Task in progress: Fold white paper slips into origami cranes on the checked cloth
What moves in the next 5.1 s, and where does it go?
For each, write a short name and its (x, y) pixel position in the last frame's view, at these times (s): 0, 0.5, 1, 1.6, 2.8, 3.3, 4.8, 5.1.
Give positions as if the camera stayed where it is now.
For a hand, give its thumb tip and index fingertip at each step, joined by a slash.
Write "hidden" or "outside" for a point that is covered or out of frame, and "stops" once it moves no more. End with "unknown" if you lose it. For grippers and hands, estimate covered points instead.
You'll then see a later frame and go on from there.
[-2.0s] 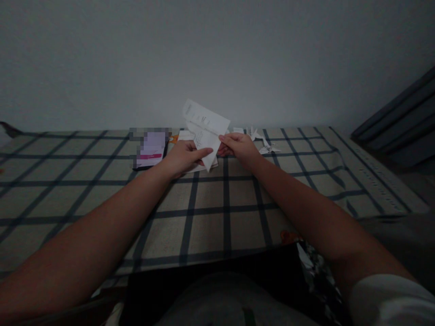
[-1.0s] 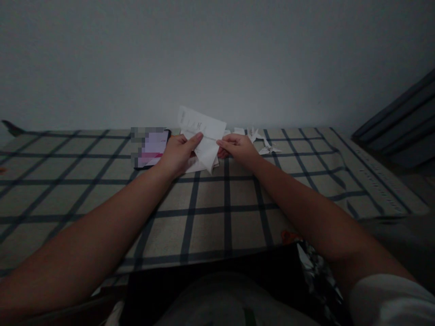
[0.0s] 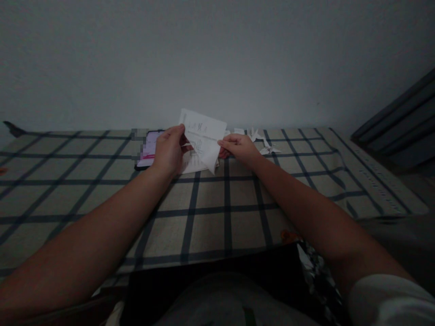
white printed paper slip: (205, 137) (206, 133) (207, 132) (210, 127) (217, 122) (222, 116) (210, 132) (213, 130)
left hand: (187, 123)/(188, 132) (210, 143)/(207, 146) (212, 144)/(210, 146) (215, 152)/(212, 153) (215, 151)/(215, 155) (216, 150)/(216, 155) (209, 141)/(206, 143) (207, 138)/(205, 144)
right hand: (215, 142)/(221, 149) (216, 135)/(220, 147) (214, 141)/(220, 150) (215, 137)/(220, 146) (216, 137)/(223, 144) (221, 131)/(227, 140) (216, 137)/(220, 145) (217, 136)/(221, 143)

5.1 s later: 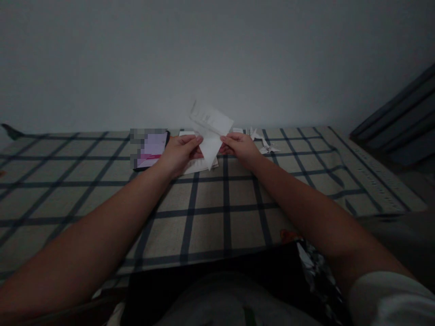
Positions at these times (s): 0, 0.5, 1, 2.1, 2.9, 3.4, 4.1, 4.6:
white printed paper slip: (211, 130) (208, 137) (207, 138) (209, 132) (212, 130) (216, 123) (221, 119) (225, 117)
left hand: (206, 138)/(204, 144) (203, 137)/(199, 142) (194, 129)/(193, 135) (207, 142)/(204, 153) (213, 146)/(207, 154) (212, 144)/(214, 154) (208, 145)/(210, 147) (209, 147)/(214, 144)
right hand: (216, 136)/(220, 143) (215, 140)/(221, 148) (216, 145)/(221, 151) (217, 138)/(221, 145) (217, 138)/(222, 145) (218, 135)/(224, 142) (221, 132)/(227, 139) (225, 129)/(231, 137)

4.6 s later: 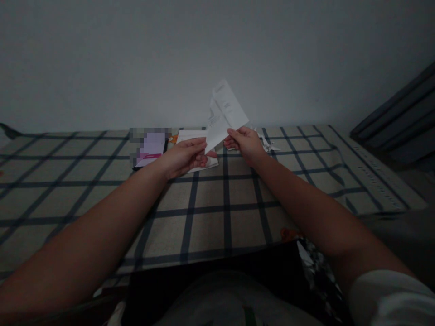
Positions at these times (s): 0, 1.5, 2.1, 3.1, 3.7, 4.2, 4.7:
white printed paper slip: (224, 115) (224, 116) (215, 125) (214, 127) (217, 123) (218, 122) (224, 117)
left hand: (208, 146)/(214, 143) (212, 151)/(214, 152) (213, 148)/(212, 152) (209, 142)/(206, 147) (210, 146)/(209, 148) (210, 152)/(212, 148) (213, 159)/(215, 145)
right hand: (225, 128)/(230, 136) (227, 123)/(230, 135) (219, 131)/(225, 142) (217, 133)/(222, 143) (220, 131)/(225, 141) (222, 131)/(226, 140) (228, 129)/(230, 136)

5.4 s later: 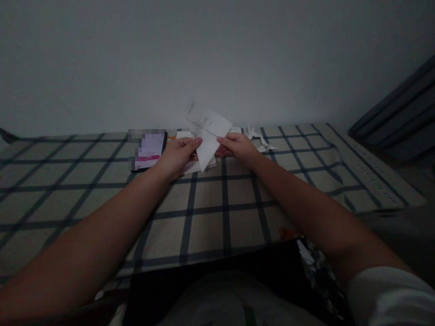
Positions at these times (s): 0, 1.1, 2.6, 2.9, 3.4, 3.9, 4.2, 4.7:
white printed paper slip: (209, 131) (210, 136) (208, 141) stops
left hand: (206, 138)/(202, 148) (203, 141)/(198, 142) (191, 131)/(186, 131) (191, 134)/(185, 134) (197, 137)/(191, 144) (198, 138)/(190, 144) (198, 138)/(193, 143) (190, 127)/(196, 134)

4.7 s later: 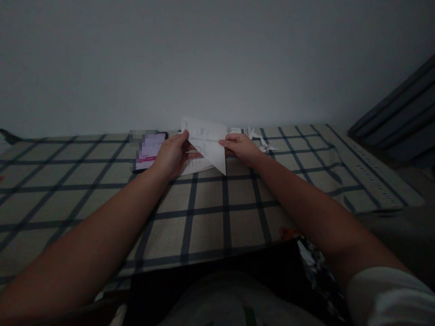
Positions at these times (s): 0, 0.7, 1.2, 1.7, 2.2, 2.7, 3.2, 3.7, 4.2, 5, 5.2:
white printed paper slip: (209, 141) (209, 133) (207, 134) (214, 128) (215, 128) (217, 126) (212, 134) (210, 136) (207, 136) (204, 141) (204, 141)
left hand: (191, 129)/(196, 136) (195, 135)/(194, 140) (190, 142)/(190, 134) (202, 139)/(200, 144) (201, 141)/(198, 136) (202, 142)/(201, 135) (211, 154)/(208, 153) (212, 157)/(205, 158) (212, 157)/(211, 158) stops
right hand: (218, 142)/(222, 148) (221, 128)/(224, 134) (217, 141)/(217, 135) (222, 130)/(225, 135) (222, 136)/(222, 132) (226, 128)/(229, 127) (223, 130)/(226, 117) (217, 138)/(219, 136) (215, 138)/(220, 133) (216, 140)/(221, 141) (216, 141)/(221, 141)

